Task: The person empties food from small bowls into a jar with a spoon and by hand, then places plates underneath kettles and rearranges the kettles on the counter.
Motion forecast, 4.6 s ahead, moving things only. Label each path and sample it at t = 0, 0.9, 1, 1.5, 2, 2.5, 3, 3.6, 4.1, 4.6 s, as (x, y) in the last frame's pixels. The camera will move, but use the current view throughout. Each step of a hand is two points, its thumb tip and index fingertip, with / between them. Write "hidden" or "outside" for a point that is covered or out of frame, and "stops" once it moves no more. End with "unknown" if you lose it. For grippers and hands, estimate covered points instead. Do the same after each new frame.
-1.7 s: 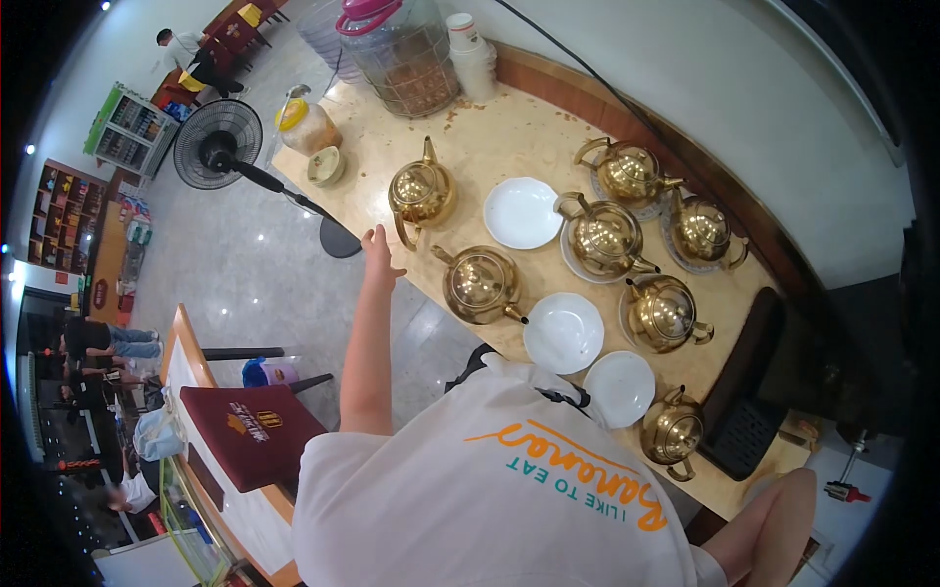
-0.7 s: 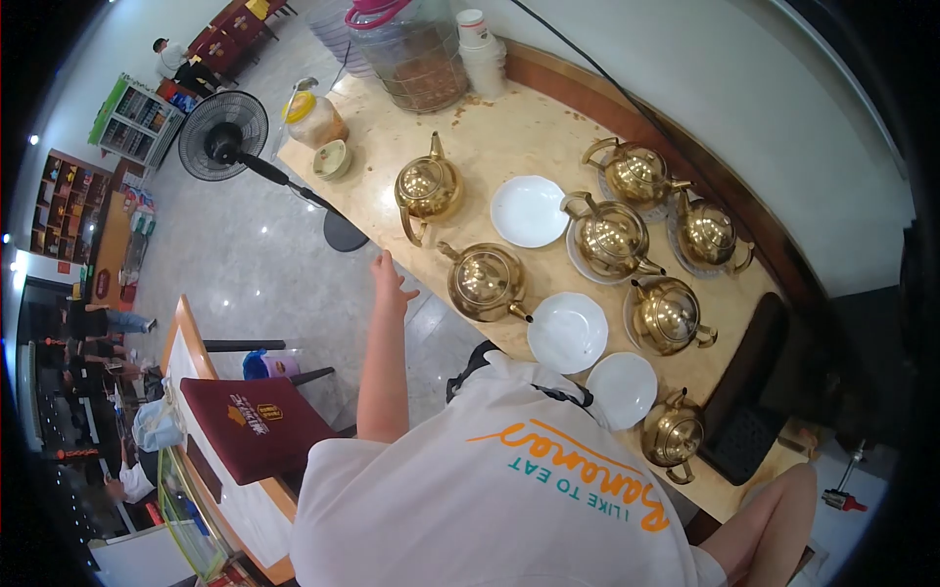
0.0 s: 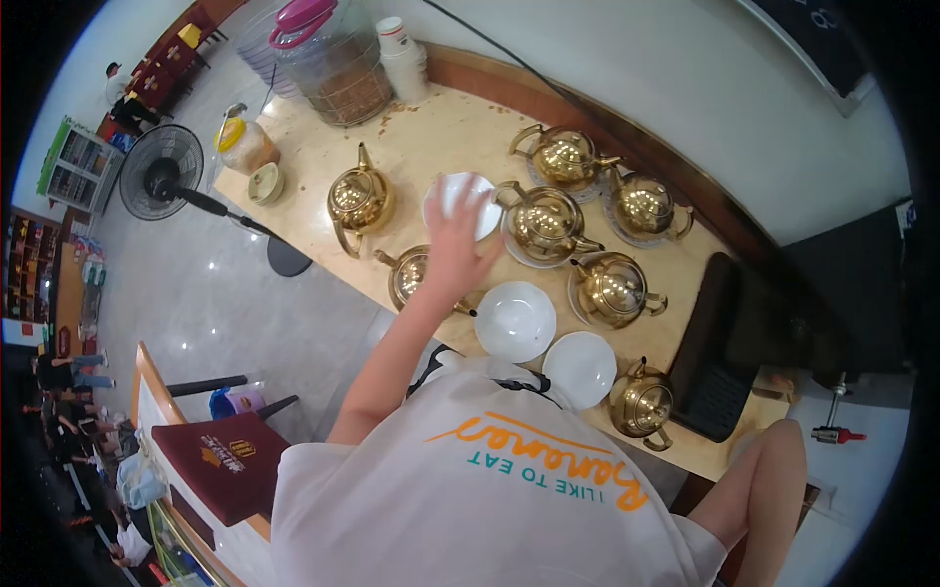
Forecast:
gold metal kettle: (546, 223) (532, 211) (529, 209) (501, 176) (438, 140) (412, 148) stops
gold metal kettle: (611, 289) (611, 289) (611, 289) (611, 289) (681, 323) stops
gold metal kettle: (566, 157) (566, 157) (566, 157) (566, 157) (566, 157) (566, 157) (545, 140) (499, 131) stops
gold metal kettle: (643, 205) (643, 205) (643, 205) (643, 205) (643, 205) (643, 205) (670, 216) (695, 259) stops
left hand: (499, 235)/(486, 192) (583, 242)/(578, 226) (578, 243)/(575, 227) (536, 224)/(542, 200) (468, 170)/(472, 154) (507, 146)/(504, 125) (520, 124)/(509, 134) (478, 127)/(473, 132) (541, 312)/(552, 261) (531, 365)/(556, 297)
right hand: outside outside (602, 574)/(590, 567) (570, 277)/(583, 245) (648, 286)/(655, 285) (674, 240)/(697, 238) (700, 230)/(701, 247) (717, 285)/(723, 296) (585, 350)/(615, 324) (606, 349)/(602, 337)

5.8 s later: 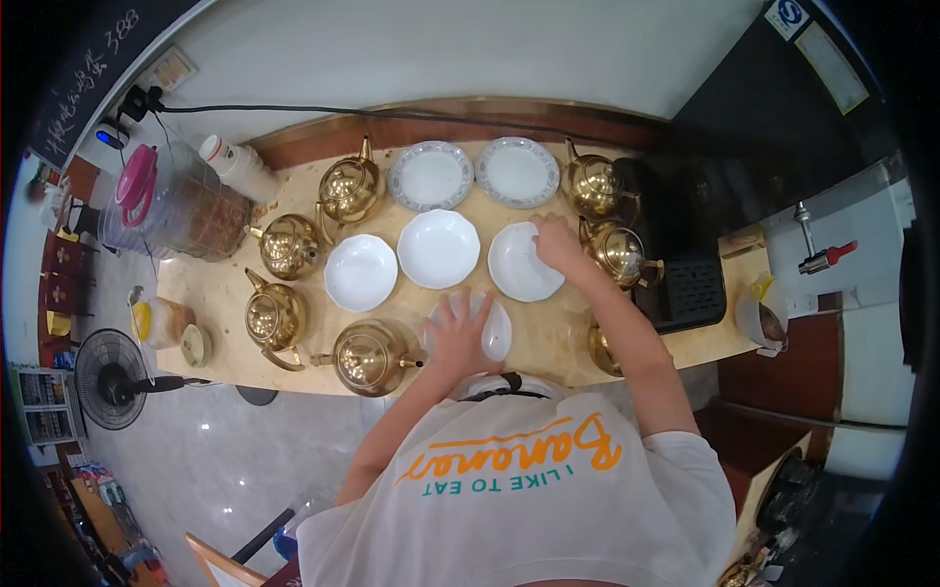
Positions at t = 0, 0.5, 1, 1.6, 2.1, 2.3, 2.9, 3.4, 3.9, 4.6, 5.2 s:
gold metal kettle: (370, 357) (370, 357) (370, 357) (370, 357) (370, 357) (370, 357) (370, 357) (370, 357) (366, 375) (359, 324) (366, 322)
gold metal kettle: (605, 346) (605, 346) (605, 346) (605, 346) (605, 346) (605, 346) (605, 346) (605, 346) (605, 346) (605, 346) (634, 347)
shallow white dish: (360, 273) (360, 273) (360, 273) (371, 280) (372, 296) (364, 287) (435, 244) (435, 242) (432, 198) (428, 167) (428, 167)
shallow white dish: (470, 329) (439, 252) (437, 247) (437, 247) (437, 247) (437, 247) hidden hidden (428, 231) (429, 199) hidden
shallow white dish: (526, 261) (525, 262) (513, 272) (520, 184) (519, 172) stops
shallow white dish: (438, 248) hidden hidden hidden hidden hidden hidden hidden (430, 237) (431, 205) hidden
left hand: (497, 365)/(491, 291) (473, 284)/(457, 214) (441, 256)/(423, 215) (363, 266)/(345, 246) (357, 270)/(354, 271) (348, 263)/(345, 260) (410, 224)/(410, 226) (387, 263)/(372, 240) (402, 393)/(374, 368) (385, 338)/(346, 324) (384, 356)/(348, 356)
right hand: (537, 240)/(534, 221) (540, 267)/(560, 234) (541, 278)/(544, 269) (540, 199)/(544, 197) (495, 250)/(511, 235) (483, 278)/(492, 259) (464, 250)/(468, 250) (466, 248)/(466, 239) (459, 209)/(458, 202) (496, 273)/(490, 272) (639, 373)/(631, 355)

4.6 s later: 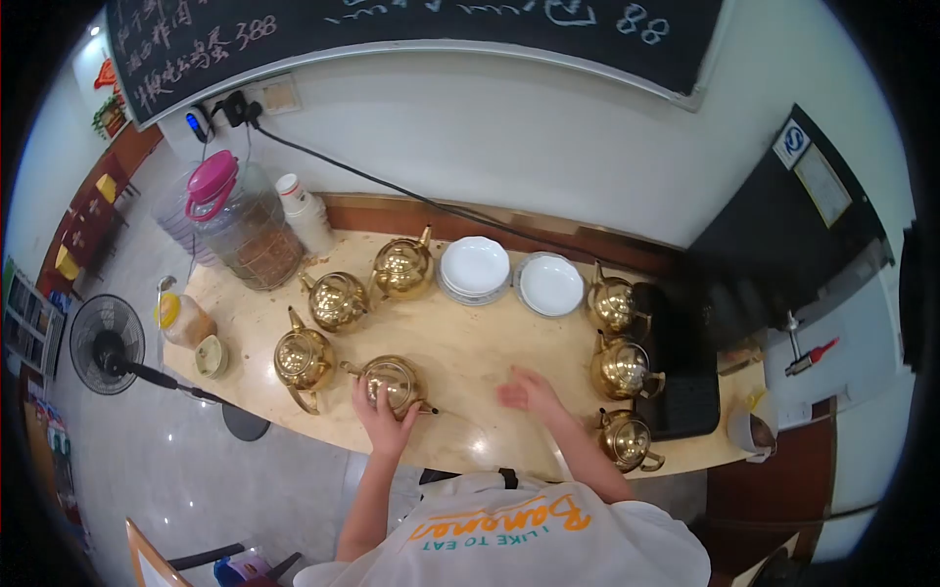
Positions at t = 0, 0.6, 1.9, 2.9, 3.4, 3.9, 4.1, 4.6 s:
gold metal kettle: (391, 386) (395, 387) (373, 359) stops
left hand: (411, 404)/(382, 382) (404, 421)/(370, 413) (353, 399)/(324, 385) unknown
right hand: (518, 369)/(512, 369) (633, 466)/(628, 452) (632, 446)/(659, 452) unknown

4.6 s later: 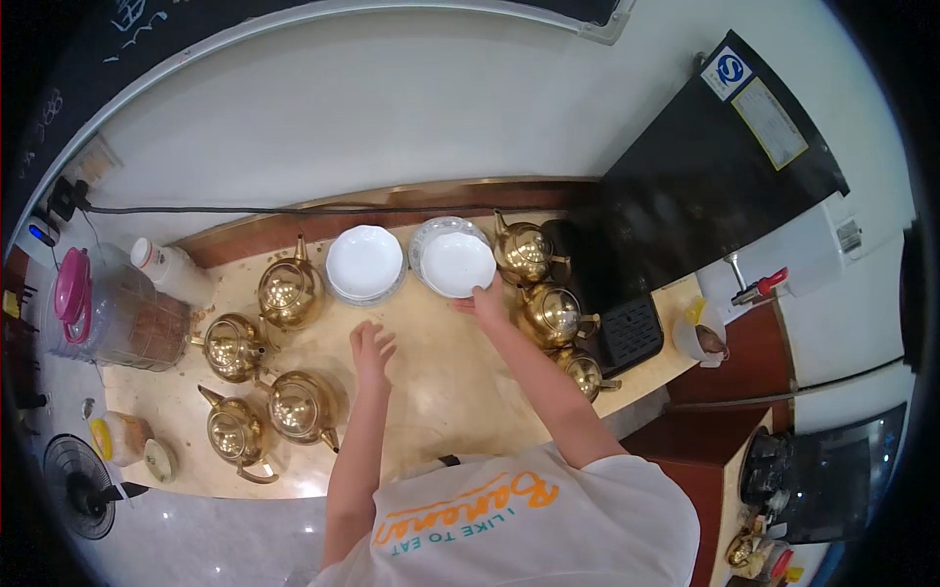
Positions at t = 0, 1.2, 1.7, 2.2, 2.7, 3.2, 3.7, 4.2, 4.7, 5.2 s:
shallow white dish: (364, 261) (370, 273) (378, 340) (378, 345) (373, 354) (417, 430) (409, 428) (416, 425) stops
shallow white dish: hidden hidden hidden hidden (387, 352) (387, 352) (387, 352) (387, 352) (372, 349) (360, 354)
shallow white dish: (457, 264) (475, 323) (476, 321) (478, 325) (493, 394) (495, 401) (494, 401) (486, 427) stops
left hand: (367, 323)/(371, 322) (365, 302)/(347, 284) (370, 367)/(352, 351) (367, 372)/(358, 363) (362, 380)/(352, 368) (398, 448)/(388, 429) (394, 444)/(382, 444) (354, 425)/(345, 416) (362, 502)/(334, 491) (412, 512)/(385, 497)
right hand: (475, 293)/(486, 266) (495, 349)/(507, 324) (496, 347)/(508, 324) (500, 347)/(514, 320) (518, 414)/(526, 386) (515, 421)/(525, 396) (518, 424)/(527, 406) (459, 417)/(467, 382) (385, 394)/(359, 325) (362, 393)/(335, 325)

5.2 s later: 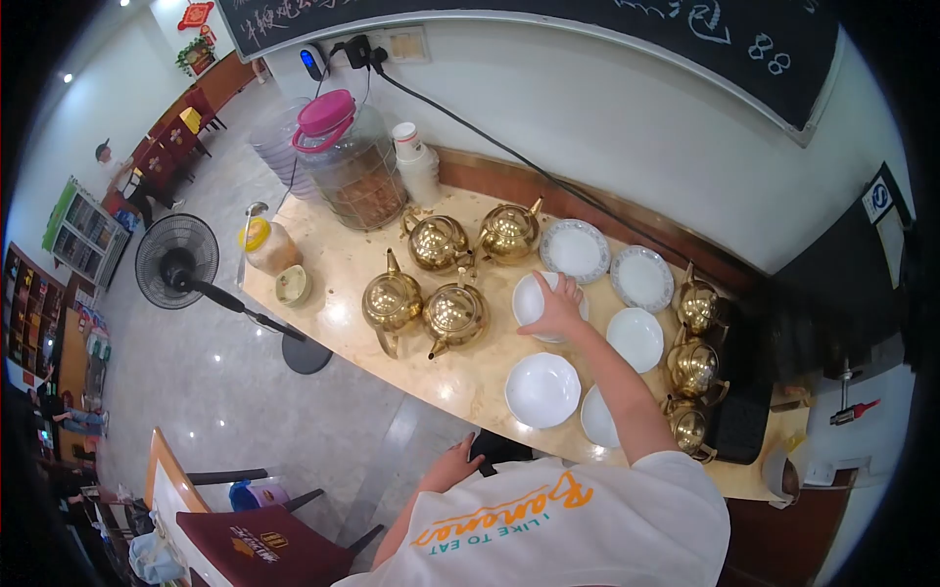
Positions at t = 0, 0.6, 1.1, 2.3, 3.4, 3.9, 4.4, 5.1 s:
gold metal kettle: (455, 313) (455, 313) (455, 313) (455, 313) (478, 361) (485, 360) (491, 366) (485, 359)
gold metal kettle: (686, 424) (686, 424) (686, 424) (686, 424) (678, 430) (677, 430) (629, 422) (621, 411)
shallow white dish: (545, 302) (495, 283) stops
left hand: (483, 459)/(469, 434) (470, 457)/(458, 444) (469, 463)/(456, 454) (431, 371)/(417, 364) (482, 399)/(478, 393) (501, 406)/(502, 391) (480, 366)/(477, 346) (456, 340)/(447, 340)
right hand: (524, 334)/(537, 271) (479, 309)/(491, 255) (467, 292)/(489, 253) (601, 369)/(606, 352) (707, 429)/(715, 424) (714, 438)/(715, 443) (676, 418)/(683, 416) (665, 406)/(673, 401)

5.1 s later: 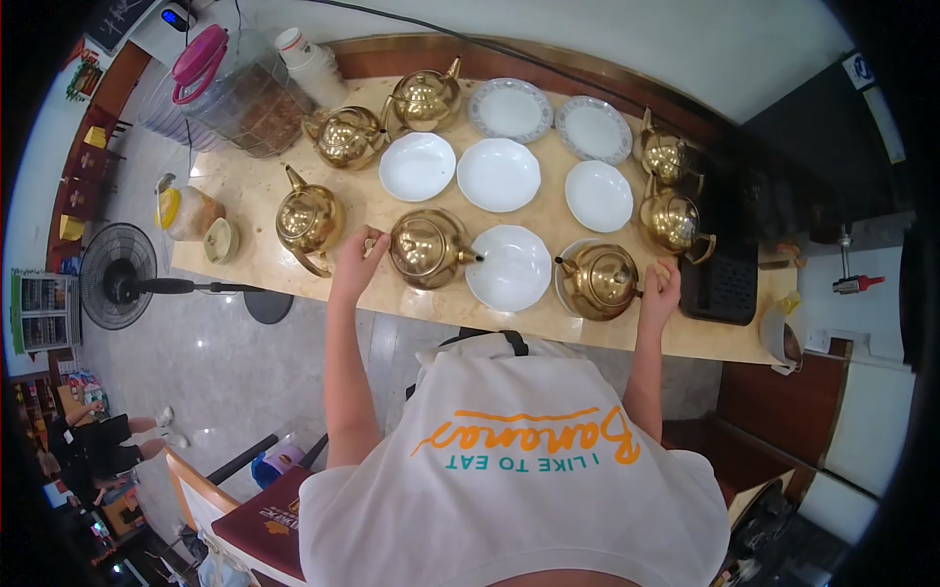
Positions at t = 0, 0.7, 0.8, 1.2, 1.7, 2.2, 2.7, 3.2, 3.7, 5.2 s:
gold metal kettle: (310, 219) (310, 219) (310, 219) (310, 219) (310, 219) (305, 219) (353, 211) (509, 173) (498, 168) (496, 168)
gold metal kettle: (429, 248) (472, 264) (482, 259) (512, 259) stops
gold metal kettle: (670, 220) (670, 220) (670, 220) (670, 220) (670, 220) (669, 220) (669, 219) (672, 222) (671, 220) (609, 190)
left hand: (388, 236)/(380, 238) (433, 248)/(423, 257) (444, 244)/(432, 254) (486, 251)/(470, 254) (438, 236)/(420, 222) (305, 240)/(293, 243) (322, 228)/(327, 232) (478, 158)/(473, 151) (466, 152)/(464, 148) (354, 231)/(354, 231)
right hand: (650, 268)/(658, 261) (647, 268)/(655, 253) (647, 267)/(654, 250) (645, 264)/(653, 249) (710, 235)/(726, 232) (702, 230)/(705, 237) (703, 230)/(706, 236) (703, 236)/(708, 241) (705, 237)/(707, 244) (651, 183)/(654, 187)

